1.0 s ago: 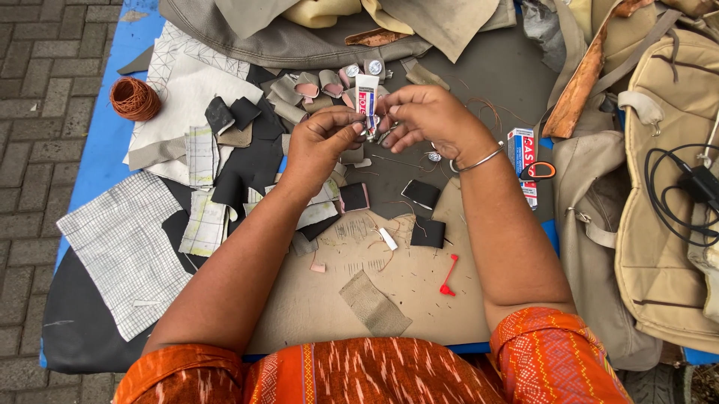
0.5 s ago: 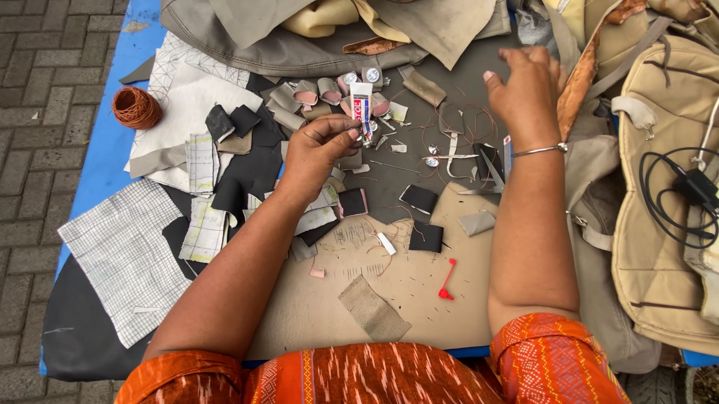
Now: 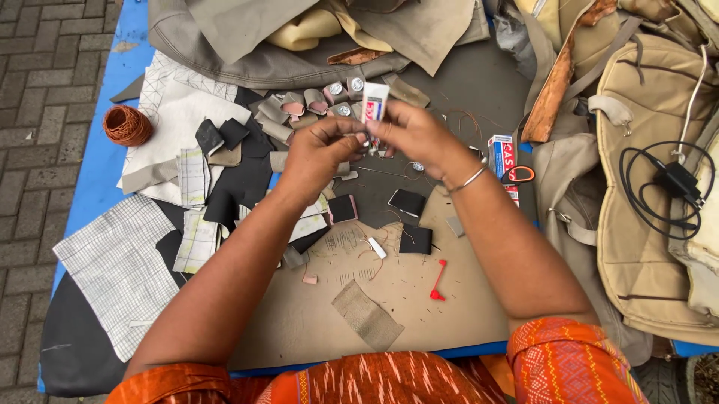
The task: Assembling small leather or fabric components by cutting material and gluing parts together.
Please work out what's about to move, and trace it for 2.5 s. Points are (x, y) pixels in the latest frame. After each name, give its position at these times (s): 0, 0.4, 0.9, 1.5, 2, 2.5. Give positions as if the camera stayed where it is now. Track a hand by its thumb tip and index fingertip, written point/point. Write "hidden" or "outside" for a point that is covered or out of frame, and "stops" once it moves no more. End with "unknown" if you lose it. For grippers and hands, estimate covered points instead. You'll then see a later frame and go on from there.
white Castol glue tube: (373, 110) (377, 134) (388, 110) (383, 117) (392, 112) (436, 100)
left hand: (364, 138)/(364, 128) (366, 159)/(367, 149) (345, 138)/(348, 130) (351, 145)/(345, 125) (350, 142)/(344, 124) (342, 138)/(343, 124)
right hand: (371, 120)/(370, 116) (371, 149)/(371, 147) (381, 118)/(381, 123) (368, 123)/(367, 121) (376, 118)/(373, 110) (427, 110)/(426, 106)

